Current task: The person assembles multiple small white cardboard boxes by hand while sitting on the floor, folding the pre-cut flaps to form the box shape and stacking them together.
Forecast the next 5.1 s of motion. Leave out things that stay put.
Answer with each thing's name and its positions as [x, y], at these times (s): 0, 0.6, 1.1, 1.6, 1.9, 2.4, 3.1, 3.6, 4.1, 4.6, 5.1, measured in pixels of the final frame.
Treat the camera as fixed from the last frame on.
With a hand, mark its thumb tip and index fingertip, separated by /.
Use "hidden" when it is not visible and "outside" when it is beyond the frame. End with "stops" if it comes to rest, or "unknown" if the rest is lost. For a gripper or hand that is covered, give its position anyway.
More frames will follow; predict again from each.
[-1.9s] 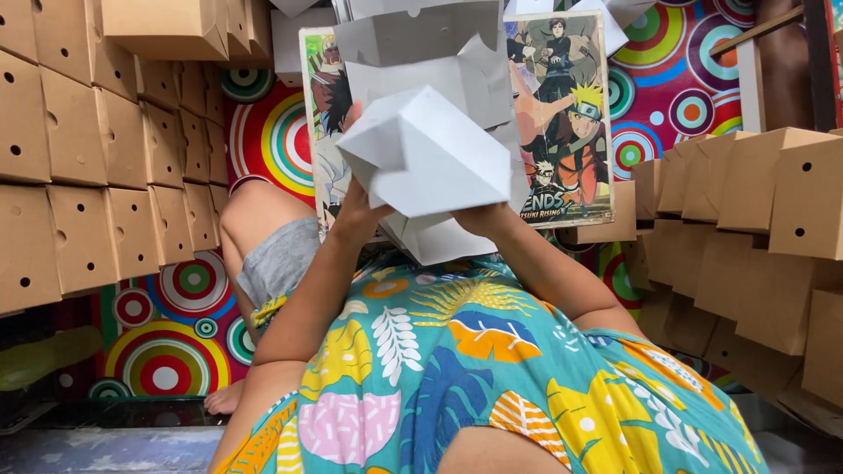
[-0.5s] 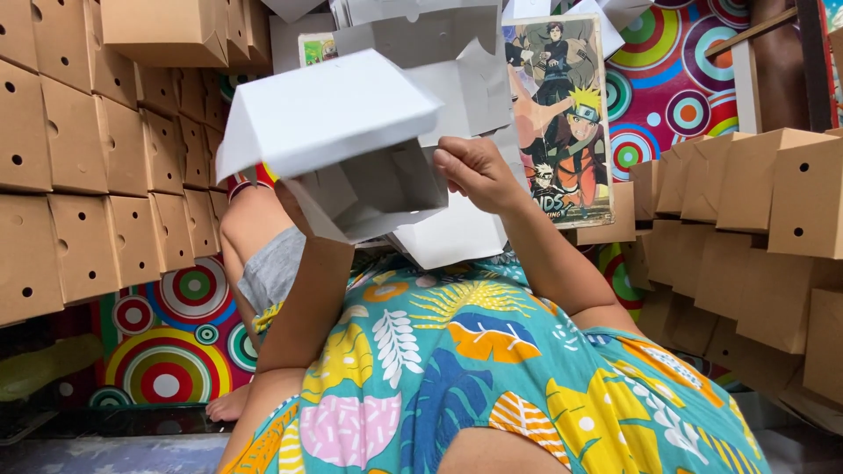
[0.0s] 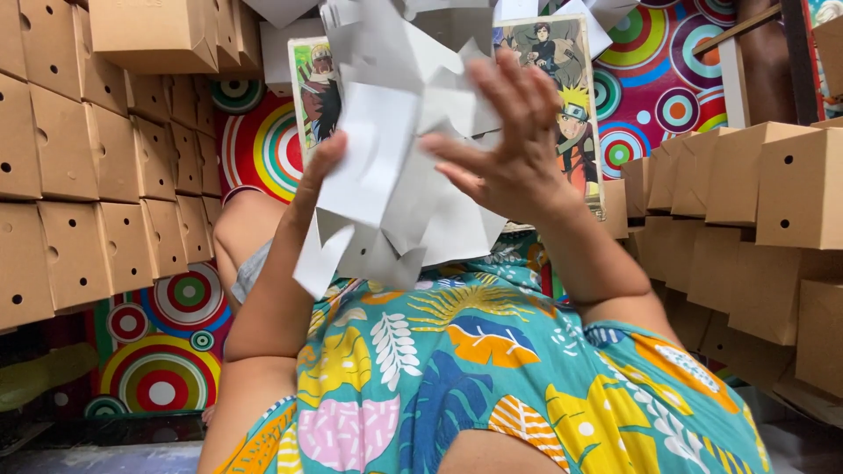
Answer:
white cardboard box: hidden [441, 138] [415, 115] [384, 49] [370, 52] [412, 99] stops
white cardboard box: hidden hidden hidden hidden outside [396, 78] [407, 172] [412, 166] [419, 151] [420, 171] [422, 136]
left hand: [343, 135]/[407, 127] [232, 106]/[248, 63] [450, 115]/[435, 69] [440, 132]/[440, 92] [443, 134]/[444, 94] [438, 173]/[330, 86] [408, 197]/[357, 116] [402, 204]/[365, 120] [435, 220]/[389, 141] [414, 219]/[368, 153] [382, 193]/[364, 110]
right hand: [423, 156]/[421, 137] [498, 37]/[498, 29] [444, 124]/[453, 80] outside outside [483, 86]/[440, 116] [451, 199]/[436, 123] [457, 187]/[442, 110] [460, 146]/[453, 127] [488, 122]/[489, 118] [439, 203]/[435, 184]

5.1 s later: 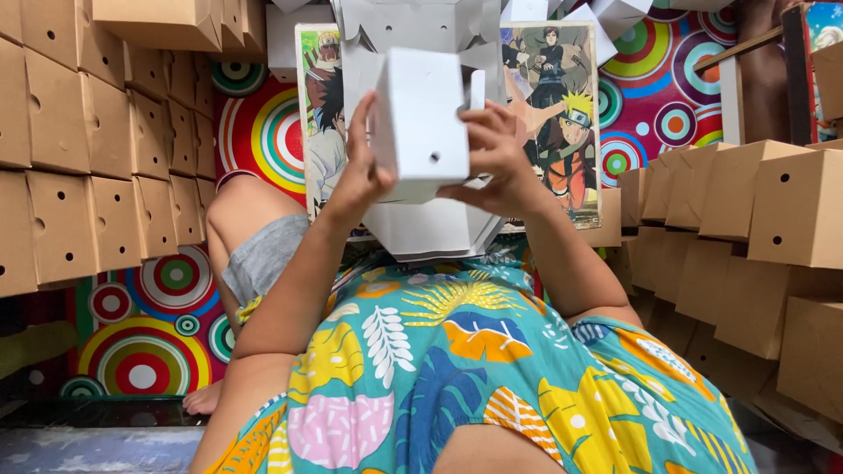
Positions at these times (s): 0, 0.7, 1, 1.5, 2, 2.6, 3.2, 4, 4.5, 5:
white cardboard box: [424, 125] [403, 140] [401, 135] [406, 143] [401, 184] [347, 177] [430, 133] [417, 104] [409, 83] [444, 96]
white cardboard box: outside outside outside outside outside outside outside outside outside [403, 99]
left hand: [381, 179]/[367, 95] [388, 168]/[339, 80] [396, 173]/[346, 89] [406, 190]/[370, 96] [384, 193]/[358, 110] [308, 143]/[325, 87] [321, 63]/[307, 44] [439, 141]/[443, 100] [439, 140]/[438, 98] [445, 194]/[331, 89]
right hand: [436, 195]/[434, 174] [459, 172]/[446, 173] [428, 198]/[447, 203] [433, 183]/[430, 174] [437, 134]/[438, 140] [460, 141]/[463, 158] [478, 134]/[492, 64] outside outside [474, 113]/[424, 135]

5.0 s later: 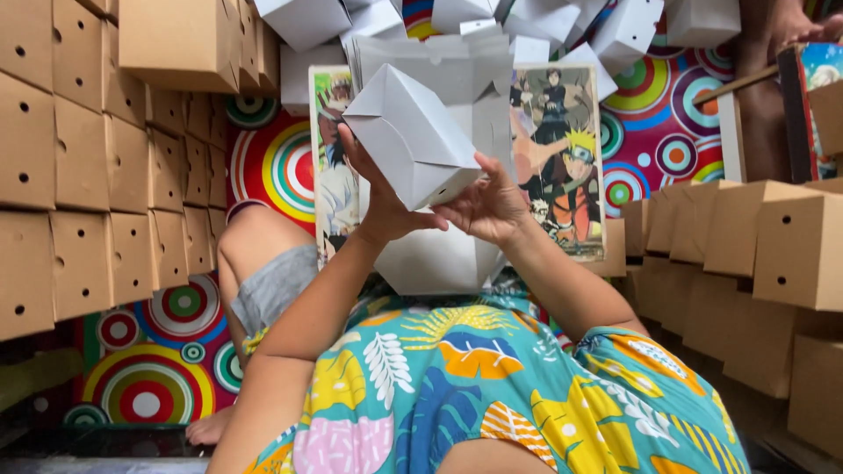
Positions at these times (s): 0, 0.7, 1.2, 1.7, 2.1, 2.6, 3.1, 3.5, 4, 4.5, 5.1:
white cardboard box: [411, 138] [420, 222] [426, 202] [427, 206] [422, 209] [428, 215] [430, 185] [418, 172] [439, 184] [421, 200] [384, 176]
left hand: [451, 228]/[342, 128] [409, 261]/[389, 162] [362, 194]/[436, 183] [396, 202]/[431, 185] [394, 201]/[424, 191] [378, 207]/[411, 191] [404, 225]/[350, 159] [394, 211]/[322, 147] [425, 225]/[355, 139] [361, 213]/[374, 180] [330, 202]/[352, 180]
right hand: [480, 150]/[431, 169] [455, 276]/[460, 177] [455, 251]/[460, 174] [445, 262]/[445, 185] [444, 269]/[432, 195] [499, 255]/[469, 204] [453, 210]/[458, 210] [448, 215]/[452, 220] [443, 195]/[450, 203] [452, 179]/[460, 179] [447, 195]/[466, 213]

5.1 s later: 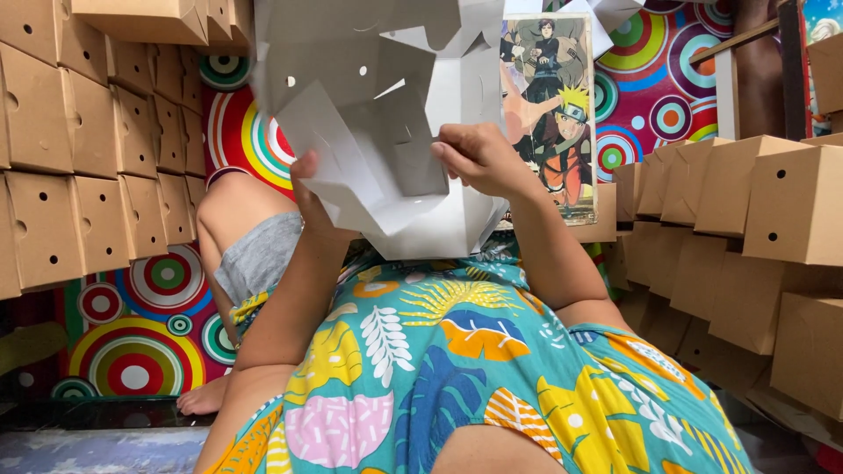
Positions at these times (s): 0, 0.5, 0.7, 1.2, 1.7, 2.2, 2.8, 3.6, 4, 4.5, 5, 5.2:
white cardboard box: [369, 125] [407, 140] [450, 202] [429, 102] [422, 106] [427, 81] [425, 92] [452, 64] stops
white cardboard box: hidden hidden hidden hidden outside outside outside [457, 150] [441, 173] [450, 196] [446, 191] [440, 187]
left hand: [312, 155]/[335, 131] [337, 151]/[351, 144] [402, 172]/[450, 207] [248, 84]/[273, 46] [465, 129]/[458, 79] [469, 132]/[471, 86] [463, 140]/[462, 94] [457, 215]/[443, 116] [428, 207]/[421, 133] [434, 182]/[442, 132] [447, 163]/[438, 125] [441, 153]/[447, 116]
right hand: [436, 147]/[456, 166] [479, 155]/[527, 84] [495, 143]/[470, 136] [493, 85]/[487, 97] [522, 47]/[537, 21] [543, 10]/outside outside [482, 223]/[497, 142] [478, 234]/[471, 141] [522, 227]/[489, 188] [466, 188]/[478, 192] [486, 181]/[480, 175]

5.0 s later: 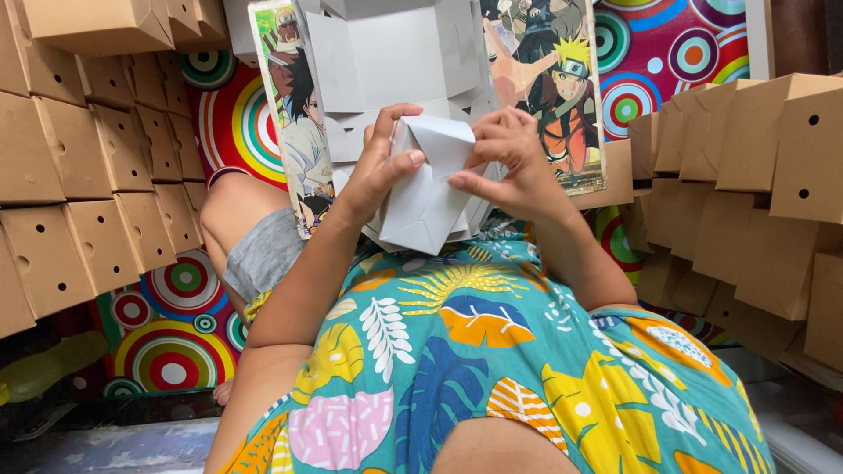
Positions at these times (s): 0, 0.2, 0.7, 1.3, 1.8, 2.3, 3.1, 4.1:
white cardboard box: [428, 182] [421, 178] [411, 129] [398, 111] [398, 120] [403, 133] [384, 126] [412, 106]
left hand: [424, 153]/[415, 109] [415, 144]/[423, 99] [353, 150]/[408, 116] [355, 113]/[416, 110] [336, 111]/[413, 105] [353, 114]/[426, 129] [331, 102]/[401, 130] [431, 131]/[354, 63]
right hand: [447, 178]/[462, 179] [466, 169]/[461, 162] [457, 132]/[446, 93] [415, 160]/[419, 102] [448, 157]/[454, 122] [443, 173]/[426, 152] [441, 143]/[388, 176] [468, 137]/[390, 120]

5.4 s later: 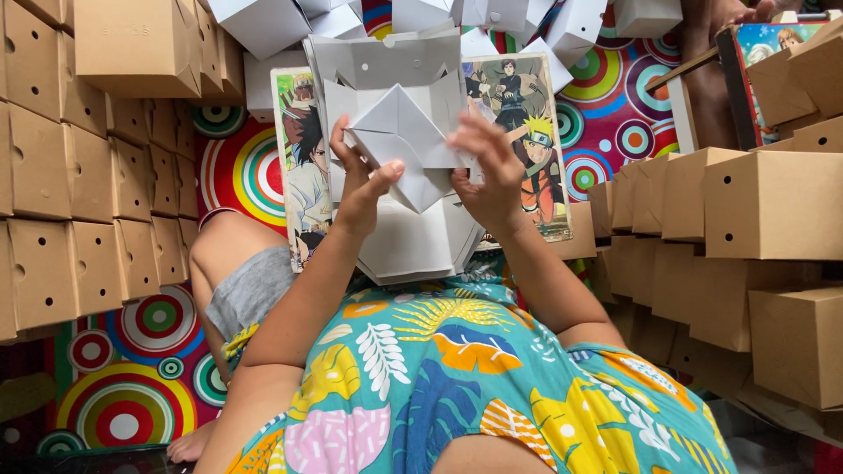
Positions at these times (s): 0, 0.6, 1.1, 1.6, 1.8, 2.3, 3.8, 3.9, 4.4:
white cardboard box: [402, 147] [394, 148] [399, 159] [376, 145] [385, 145] [401, 164] [387, 155] [399, 155] [400, 170]
left hand: [406, 156]/[347, 113] [415, 180]/[337, 120] [391, 186]/[370, 140] [406, 180]/[302, 139] [413, 187]/[306, 142] [415, 198]/[352, 134] [357, 164]/[387, 165] [351, 170]/[383, 161] [421, 249]/[339, 136]
right hand: [461, 158]/[449, 135] [449, 168]/[445, 145] [451, 164]/[439, 157] [441, 172]/[444, 144] [446, 162]/[448, 161] [409, 187]/[420, 113] [429, 195]/[441, 184] [456, 186]/[463, 175] [461, 225]/[435, 166]

